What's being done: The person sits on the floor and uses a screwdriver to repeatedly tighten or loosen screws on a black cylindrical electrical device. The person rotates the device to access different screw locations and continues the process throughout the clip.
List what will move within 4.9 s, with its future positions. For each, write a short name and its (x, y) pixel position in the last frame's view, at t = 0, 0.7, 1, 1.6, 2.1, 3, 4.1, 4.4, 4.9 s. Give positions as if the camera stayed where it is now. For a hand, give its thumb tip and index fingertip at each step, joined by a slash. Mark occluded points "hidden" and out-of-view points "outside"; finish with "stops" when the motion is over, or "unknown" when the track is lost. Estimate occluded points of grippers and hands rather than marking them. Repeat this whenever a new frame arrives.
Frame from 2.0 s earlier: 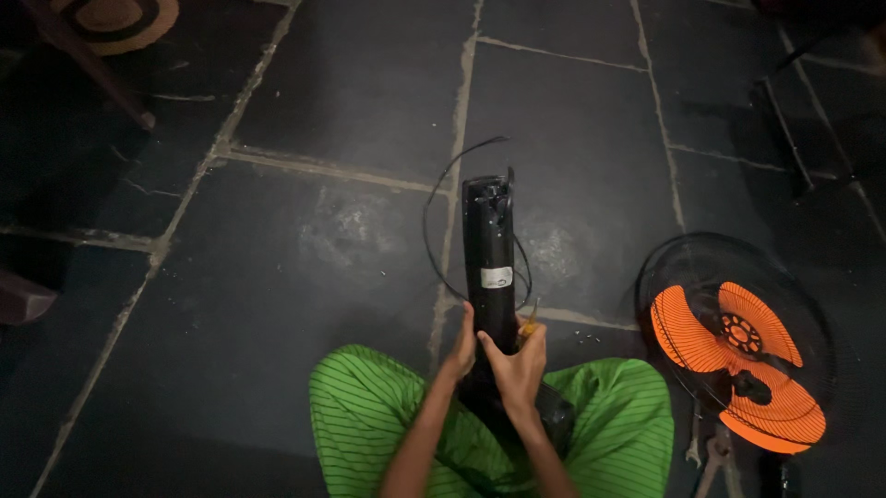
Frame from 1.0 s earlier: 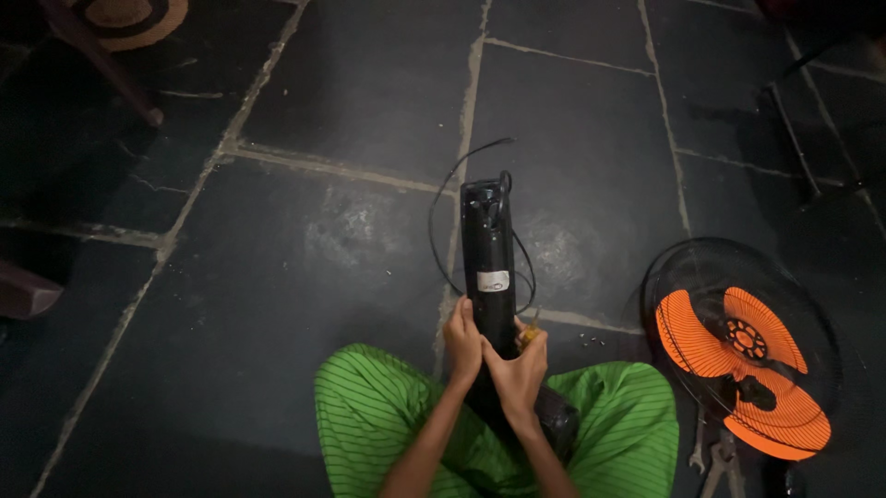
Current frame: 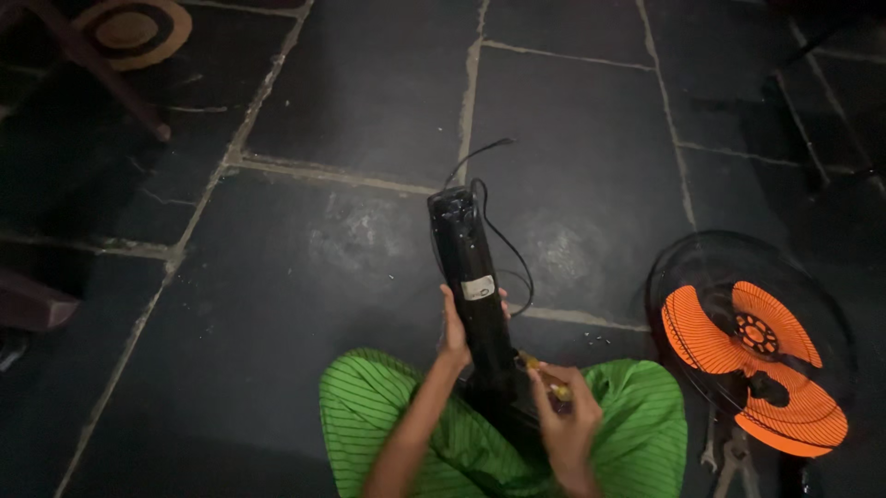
yellow screwdriver: (543, 375) (495, 333) (495, 331) (494, 335) (489, 336) (489, 338) (500, 339) stops
right hand: (536, 376)/(546, 369) (497, 346)/(506, 336) (490, 341)/(506, 338) (483, 339)/(505, 342) (479, 343)/(500, 343) (480, 343)/(502, 350) (502, 358)/(515, 349) (501, 351)/(517, 347) (497, 348)/(518, 356)

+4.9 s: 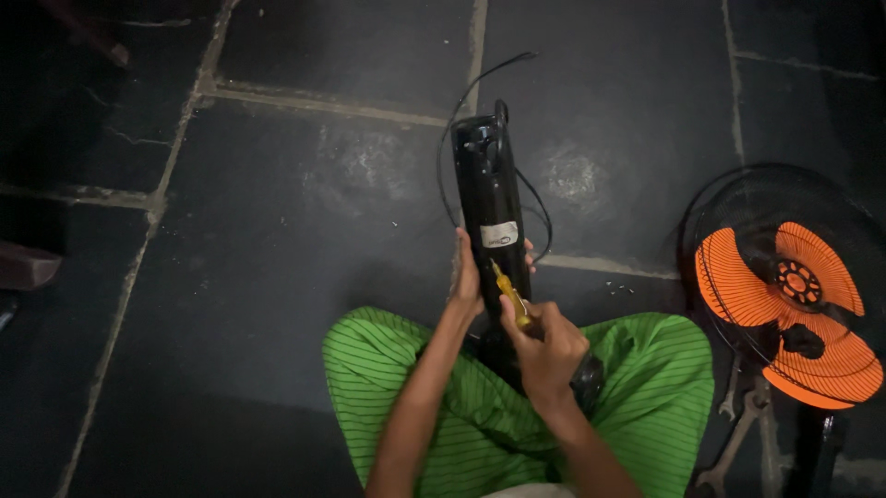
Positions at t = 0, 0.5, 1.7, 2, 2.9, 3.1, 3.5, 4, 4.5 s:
yellow screwdriver: (509, 293) (508, 294) (504, 292) (506, 289) (507, 295) (507, 296) (508, 294) (511, 291) (494, 278)
left hand: (456, 225)/(518, 230) (456, 230)/(517, 232) (453, 232)/(515, 235) (453, 232)/(515, 235) (456, 234)/(518, 236) (456, 235)/(518, 235) (455, 235)/(516, 235) (453, 235)/(514, 236) (436, 235)/(504, 243)
right hand: (506, 301)/(529, 310) (500, 302)/(520, 309) (499, 303)/(517, 301) (504, 304)/(516, 294) (503, 308)/(517, 303) (503, 309)/(518, 303) (505, 308)/(520, 304) (508, 301)/(523, 297) (491, 291)/(499, 277)

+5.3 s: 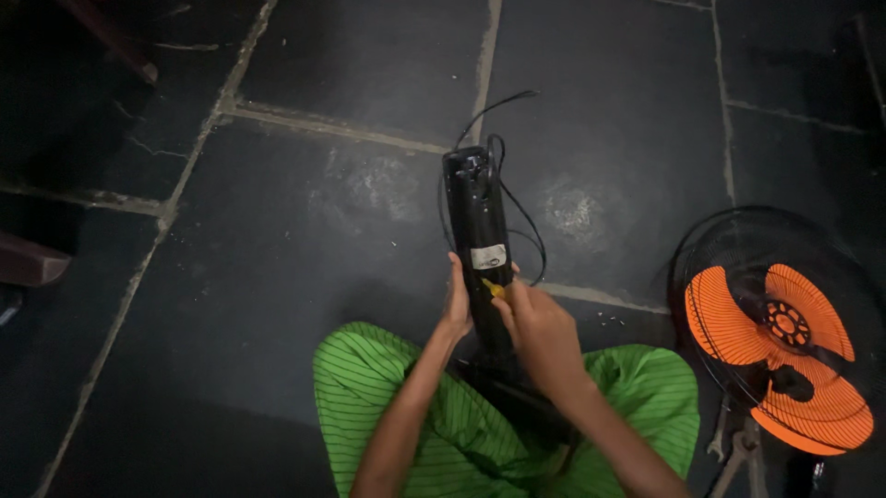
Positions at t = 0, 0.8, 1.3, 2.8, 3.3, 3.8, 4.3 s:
yellow screwdriver: (498, 292) (496, 290) (527, 326) (486, 304) stops
right hand: (500, 302)/(511, 283) (506, 314)/(498, 307) (528, 340)/(539, 324) (493, 334)/(495, 308) stops

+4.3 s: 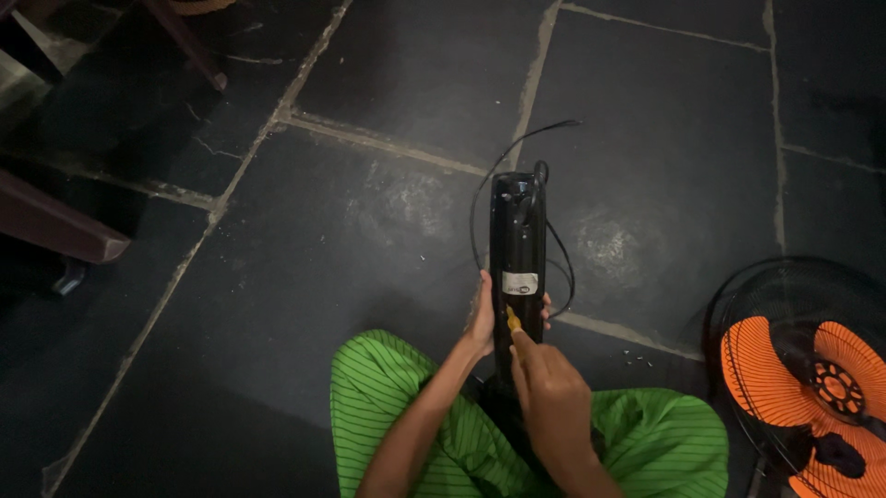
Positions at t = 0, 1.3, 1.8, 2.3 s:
right hand: (516, 359)/(521, 334) (528, 352)/(519, 323) (521, 342)/(530, 336) (523, 372)/(514, 347)

